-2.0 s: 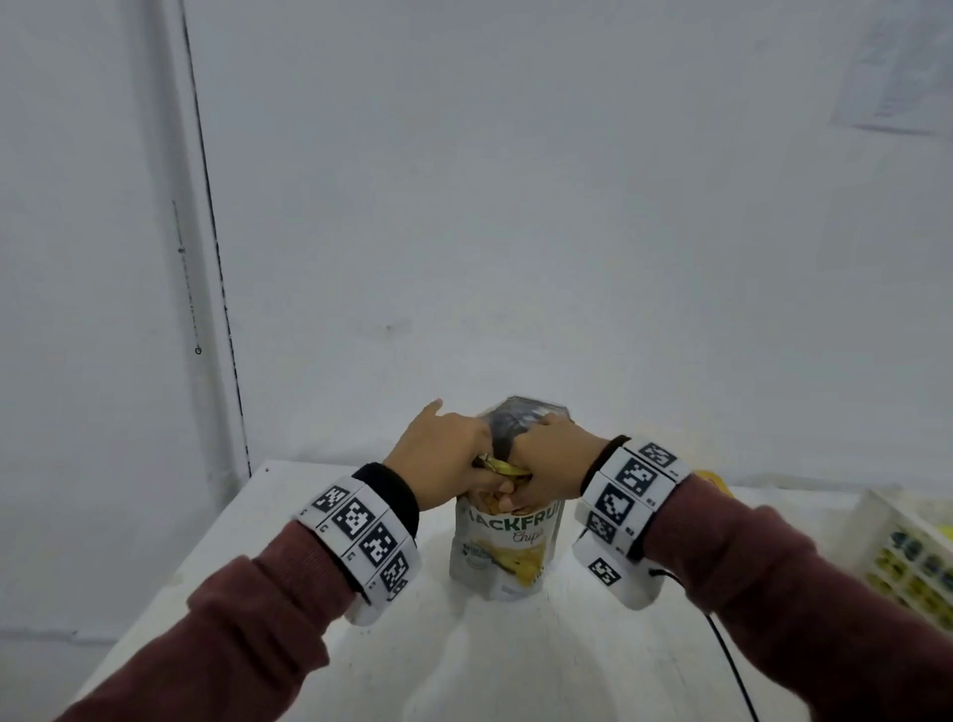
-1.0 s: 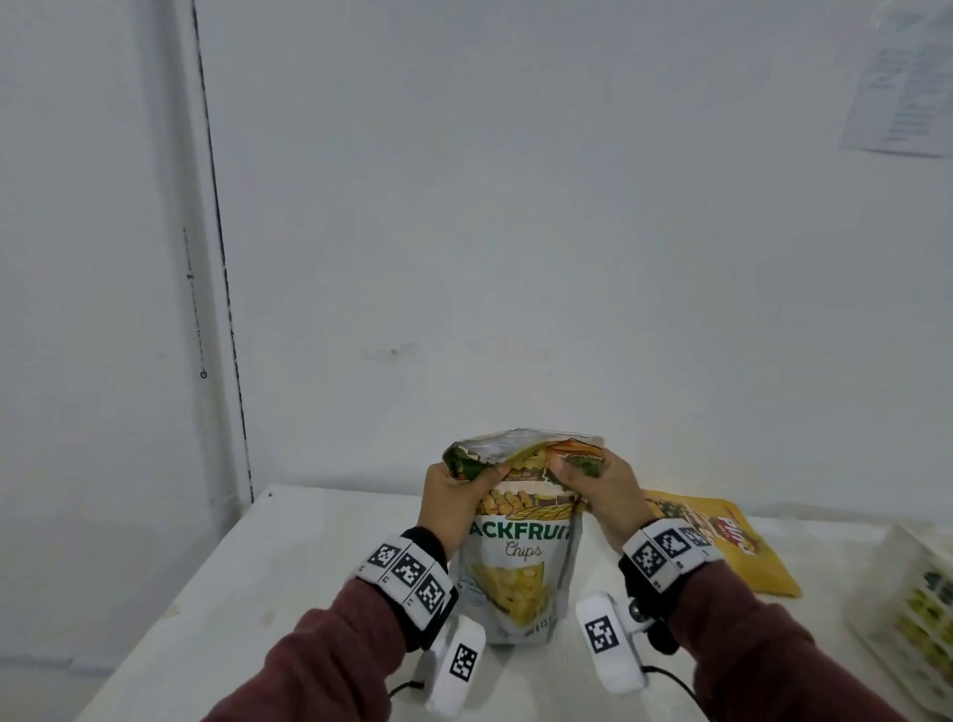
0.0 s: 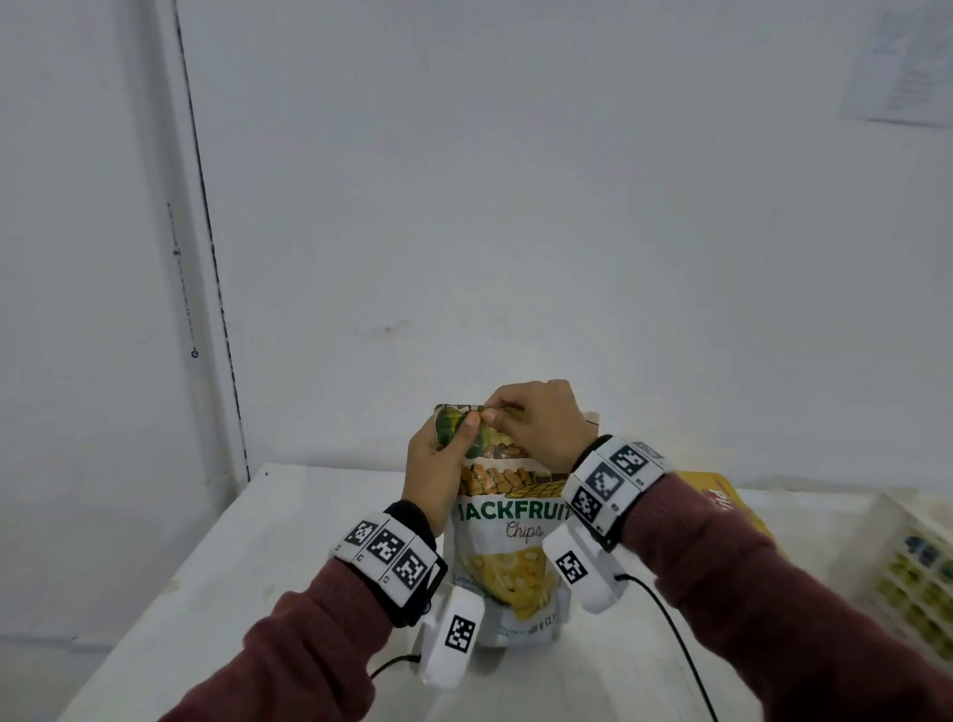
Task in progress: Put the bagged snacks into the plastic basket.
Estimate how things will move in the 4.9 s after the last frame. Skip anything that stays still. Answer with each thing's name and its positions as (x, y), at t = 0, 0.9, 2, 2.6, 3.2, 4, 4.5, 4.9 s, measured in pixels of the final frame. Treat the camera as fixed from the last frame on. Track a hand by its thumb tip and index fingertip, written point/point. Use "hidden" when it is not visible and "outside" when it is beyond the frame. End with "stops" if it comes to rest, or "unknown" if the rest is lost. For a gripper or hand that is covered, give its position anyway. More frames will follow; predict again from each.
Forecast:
white jackfruit chips bag: (512, 531) (490, 522) (490, 508) (541, 493) outside outside outside outside
orange pineapple biscuit pouch: (721, 499) (721, 499) (649, 561) (699, 609) hidden outside outside outside
left hand: (475, 412)/(484, 422) (454, 407)/(461, 413) (504, 519)/(500, 493) (542, 486)/(544, 460) outside outside outside outside
right hand: (482, 404)/(480, 408) (551, 414)/(553, 420) (635, 579)/(665, 572) (725, 632)/(724, 558) outside outside outside outside

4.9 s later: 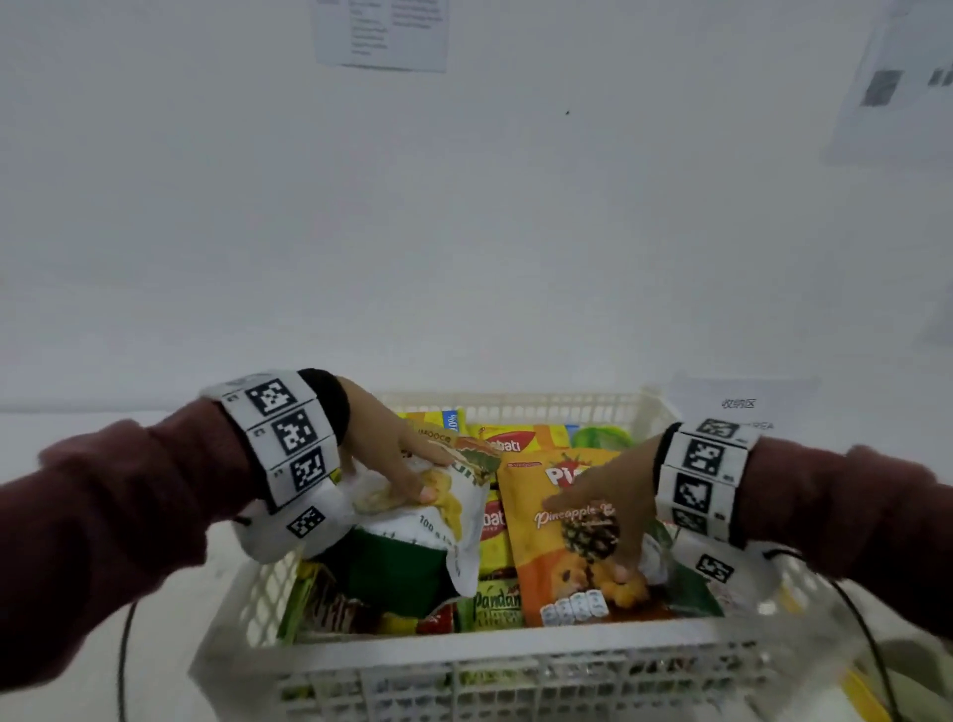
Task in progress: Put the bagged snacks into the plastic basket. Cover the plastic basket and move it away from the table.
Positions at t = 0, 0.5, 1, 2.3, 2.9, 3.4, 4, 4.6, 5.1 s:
white jackfruit chips bag: (412, 524) (424, 531) outside stops
orange pineapple biscuit pouch: (584, 539) (565, 535) (101, 442) stops
white plastic basket: (506, 573) (506, 573) (506, 573) (179, 617) outside (104, 494) (111, 468) stops
left hand: (440, 494)/(457, 460) (460, 523)/(464, 479) (383, 405)/(359, 404) outside outside outside outside (201, 544)/(223, 540) (365, 488)/(354, 479)
right hand: (607, 583)/(541, 502) (614, 572)/(540, 504) (667, 436)/(660, 389) (368, 470)/(417, 465) (130, 468)/(178, 466) (209, 411)/(217, 418) (198, 407)/(204, 432) (402, 545)/(419, 536) (652, 501)/(692, 483)

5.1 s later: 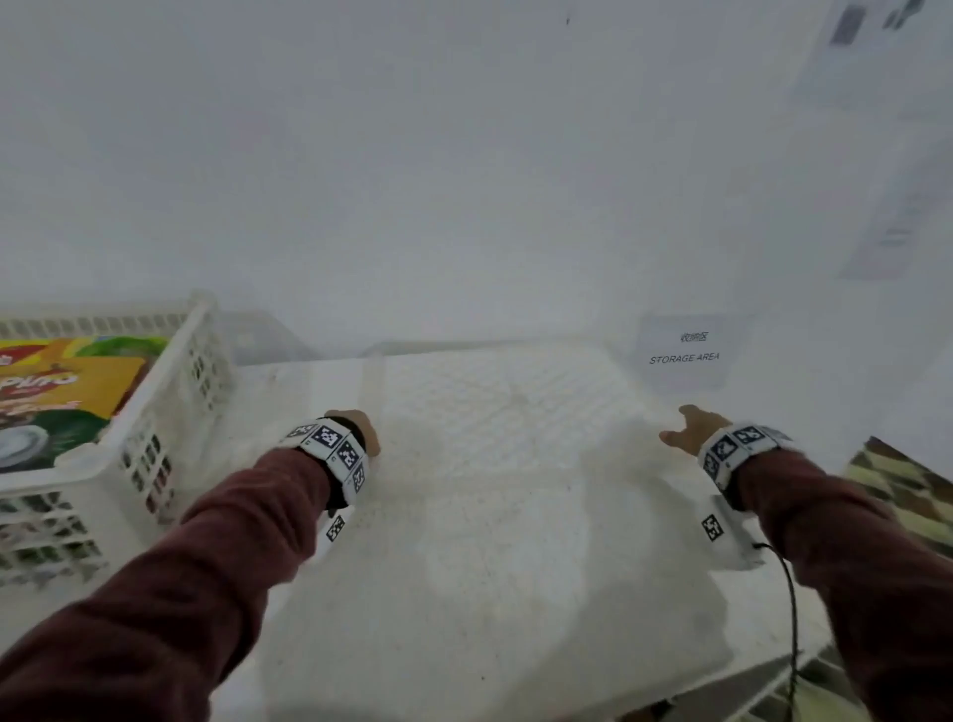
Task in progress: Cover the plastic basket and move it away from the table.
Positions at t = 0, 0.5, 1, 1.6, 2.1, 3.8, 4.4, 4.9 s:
white plastic basket: (92, 439) (92, 439) (92, 439) (92, 439) (92, 439) (52, 487) (281, 537) (688, 645)
translucent lattice basket lid: (521, 409) (514, 396) (407, 356) (143, 389) (183, 392) (165, 409) (341, 439) (679, 500)
left hand: (377, 444)/(357, 437) (375, 392)/(353, 387) (30, 348)/(19, 321) outside outside outside outside (409, 489)/(391, 524)
right hand: (658, 429)/(688, 410) (671, 421)/(686, 415) (526, 390)/(557, 392) (177, 377)/(198, 404) (167, 354)/(217, 371) (156, 359)/(161, 374) unknown

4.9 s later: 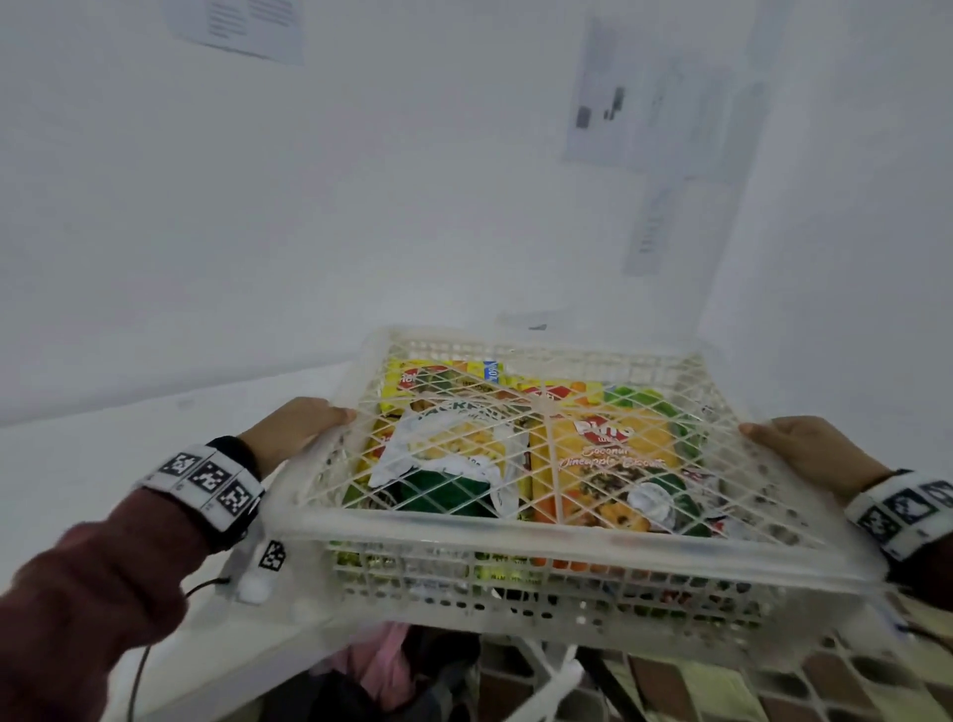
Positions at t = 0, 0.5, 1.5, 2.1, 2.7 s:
white plastic basket: (551, 503) (805, 516) (734, 411) (601, 462) (572, 489)
translucent lattice basket lid: (548, 442) (811, 460) (726, 397) (597, 453) (570, 481)
left hand: (355, 415)/(348, 433) (625, 382)/(613, 397) (630, 386)/(627, 389) (542, 470)/(543, 480) (526, 509)/(516, 522)
right hand: (742, 424)/(776, 463) outside (810, 383)/(824, 396) (642, 433)/(650, 435) (613, 457)/(617, 461)

